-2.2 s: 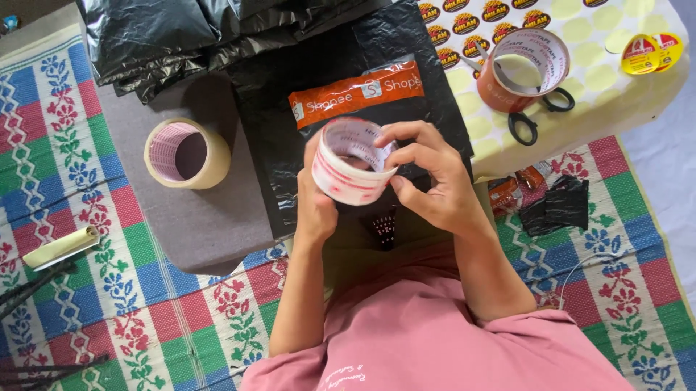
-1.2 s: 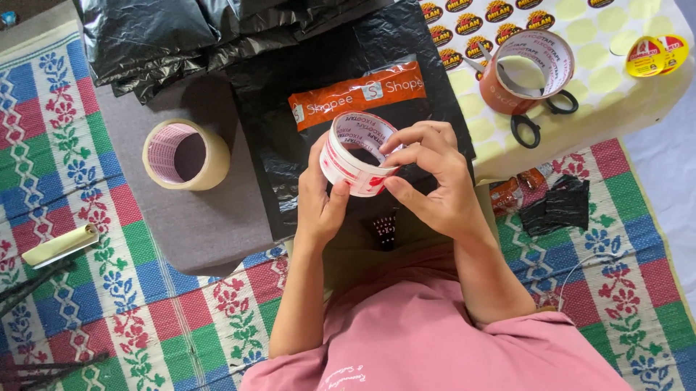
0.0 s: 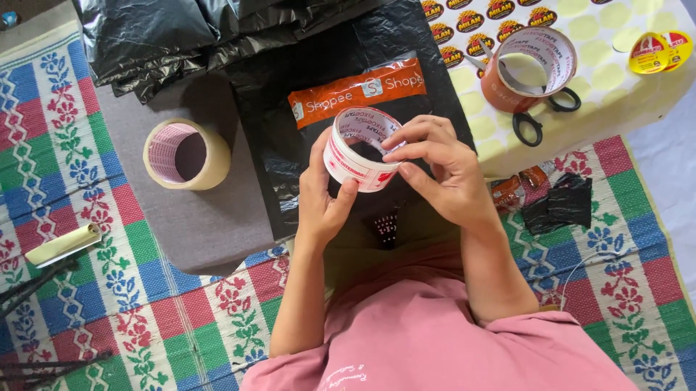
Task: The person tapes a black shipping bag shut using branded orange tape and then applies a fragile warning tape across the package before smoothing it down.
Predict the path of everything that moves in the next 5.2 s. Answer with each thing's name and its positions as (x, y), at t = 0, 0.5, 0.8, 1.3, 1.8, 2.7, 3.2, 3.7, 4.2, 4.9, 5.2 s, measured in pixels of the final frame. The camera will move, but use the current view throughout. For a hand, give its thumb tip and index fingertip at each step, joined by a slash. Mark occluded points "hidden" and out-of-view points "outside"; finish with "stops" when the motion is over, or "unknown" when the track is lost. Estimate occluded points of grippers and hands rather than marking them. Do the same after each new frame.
red and white fragile tape roll: (364, 150) (366, 149) (364, 150) (361, 143) (362, 146) (362, 145) (362, 147) (356, 143) (360, 149) (365, 138) (367, 133)
left hand: (353, 179)/(335, 123) (355, 179)/(333, 121) (349, 183)/(331, 124) (364, 187)/(316, 119) (361, 190)/(320, 121) (362, 193)/(319, 125) (355, 187)/(323, 124) (347, 180)/(320, 120) (344, 184)/(328, 127) (397, 195)/(383, 184) (384, 173)/(378, 176)
right hand: (398, 166)/(385, 161) (401, 166)/(390, 164) (410, 160)/(393, 158) (407, 152)/(411, 146) (410, 155)/(409, 160) (402, 160)/(402, 163) (397, 160)/(413, 151) (389, 164)/(399, 153) (403, 166)/(423, 155) (411, 162)/(425, 147) (391, 173)/(411, 158)

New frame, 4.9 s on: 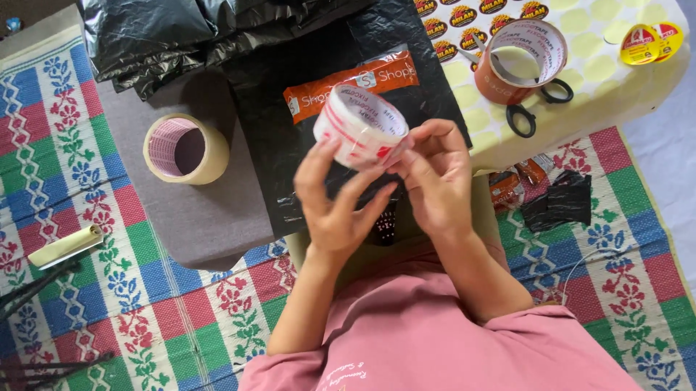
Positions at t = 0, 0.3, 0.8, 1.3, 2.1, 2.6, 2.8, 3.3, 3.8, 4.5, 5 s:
red and white fragile tape roll: (360, 127) (361, 121) (355, 149) (380, 182) (416, 126) (426, 114) (409, 135) (406, 150) (431, 117) (415, 140) (430, 114)
left hand: (392, 182)/(378, 171) (379, 160)/(372, 163) (317, 173)/(316, 168) (329, 181)/(327, 181) (315, 182)/(314, 185) (317, 185)/(313, 188) (319, 181)/(299, 186) (307, 191)/(303, 186) (310, 188)/(304, 196) (281, 182)/(279, 193) (279, 192)/(271, 198)
right hand: (405, 150)/(418, 135) (385, 161)/(405, 146) (409, 168)/(429, 106) (405, 230)/(386, 129) (401, 171)/(451, 95) (402, 153)/(457, 91) (396, 185)/(437, 99) (414, 193)/(424, 97) (400, 146)/(450, 91) (430, 172)/(434, 109) (408, 151)/(459, 90)

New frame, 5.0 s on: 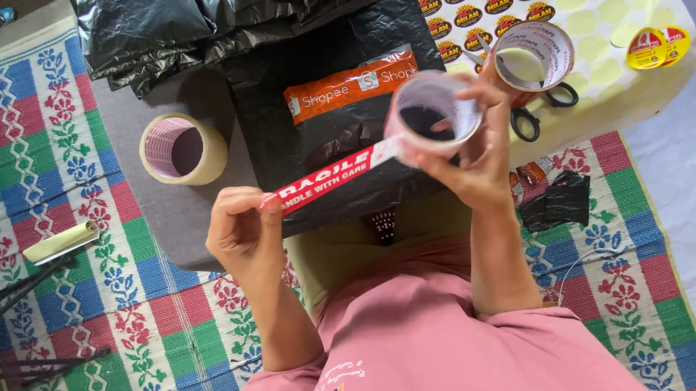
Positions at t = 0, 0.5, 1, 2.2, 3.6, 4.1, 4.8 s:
red and white fragile tape roll: (433, 117) (429, 145) (426, 167) (428, 117) (441, 120) (447, 123) (459, 107)
left hand: (277, 195)/(269, 201) (256, 188)/(252, 196) (240, 206)/(236, 213) (201, 219)/(196, 212) (191, 201)/(190, 199) (215, 194)/(212, 191) (236, 167)/(237, 173)
right hand: (409, 155)/(463, 93) (429, 192)/(448, 134) (462, 204)/(423, 121) (432, 132)/(441, 88) (456, 121)/(445, 93) (460, 101)/(452, 105) (490, 76)/(469, 73)

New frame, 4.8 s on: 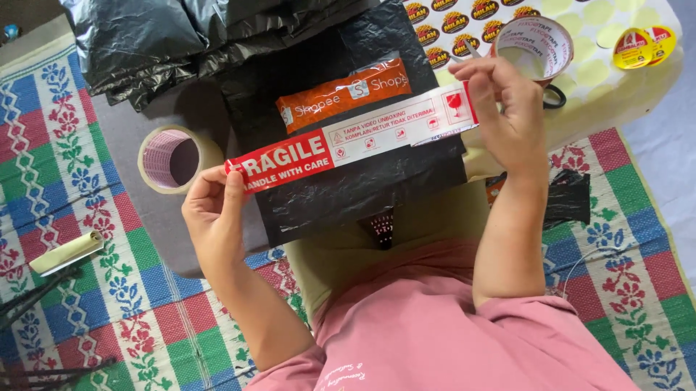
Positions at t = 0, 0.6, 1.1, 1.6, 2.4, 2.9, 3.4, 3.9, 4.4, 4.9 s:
red and white fragile tape roll: (448, 111) (441, 115) (441, 110) (440, 101) (437, 102) (435, 100) (444, 94) stops
orange branded tape roll: (533, 52) (533, 52) (533, 52) (533, 52) (533, 52) (533, 52) (533, 52) (522, 48) (502, 42) (502, 42)
black-handled scissors: (547, 98) (547, 98) (547, 98) (547, 98) (547, 98) (547, 98) (547, 98) (547, 98) (516, 98) (520, 125)
left hand: (231, 175)/(233, 181) (194, 180)/(197, 184) (188, 171)/(192, 174) (199, 166)/(200, 170) (191, 165)/(191, 171) (197, 165)/(198, 170) (202, 168)/(202, 169) (201, 168)/(199, 171) (207, 166)/(206, 168) (209, 161)/(209, 168)
right hand: (474, 81)/(456, 77) (439, 119)/(437, 90) (434, 114)/(424, 89) (431, 105)/(421, 72) (428, 86)/(421, 79) (437, 81)/(422, 67) (510, 66)/(506, 65) (533, 60)/(561, 50) (513, 125)/(539, 90) (528, 162)/(546, 123)

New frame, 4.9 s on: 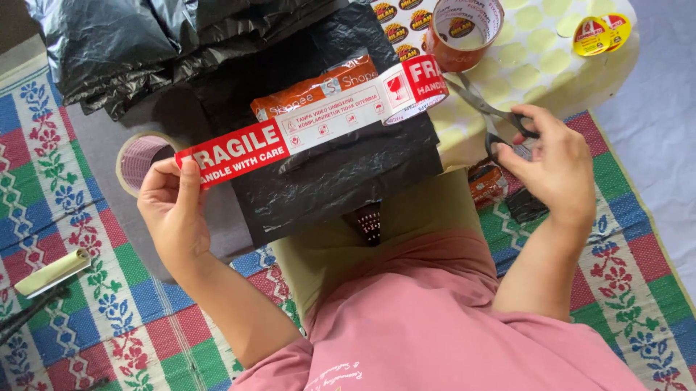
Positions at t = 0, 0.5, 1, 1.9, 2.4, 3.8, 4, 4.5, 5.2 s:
black-handled scissors: (487, 113) (489, 164) (412, 161) (403, 137) stops
right hand: (499, 149)/(514, 111) (492, 197)/(460, 172) (422, 187)/(396, 178) (416, 157)/(389, 163) (415, 158)/(394, 167) (409, 165)/(398, 168) stops

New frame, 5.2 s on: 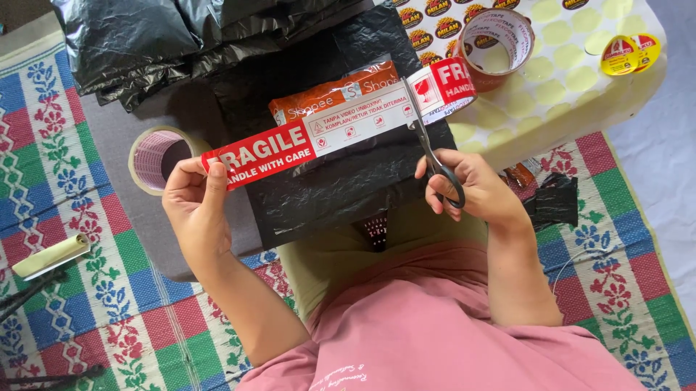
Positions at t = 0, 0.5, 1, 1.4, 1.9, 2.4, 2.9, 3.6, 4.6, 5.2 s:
red and white fragile tape roll: (439, 90) (439, 90) (439, 90) (439, 90) (439, 90) (439, 90) (439, 90) (455, 121) (514, 35) (515, 37)
black-handled scissors: (427, 150) (430, 149) (432, 166) (432, 179) (531, 122) (535, 96) (524, 103) (524, 109) stops
strip of fragile warning tape: hidden hidden (305, 157) (204, 273) (206, 333) (256, 295) (260, 296) (244, 316) (258, 310) (317, 356)
left hand: (217, 161)/(212, 168) (214, 163)/(212, 170) (201, 188)/(199, 194) (159, 297)/(174, 284) (167, 367)/(172, 353) (220, 318)/(232, 301) (228, 318)/(236, 300) (206, 346)/(217, 326) (223, 339)/(231, 320) (251, 378)/(287, 358)
right hand: (429, 177)/(419, 174) (431, 177)/(420, 173) (433, 191)/(421, 190) (436, 216)/(421, 198) (516, 147)/(529, 149) (527, 115)/(546, 115) (523, 79)/(527, 80) (476, 142)/(471, 86) (479, 66)/(508, 49) (331, 261)/(287, 248)

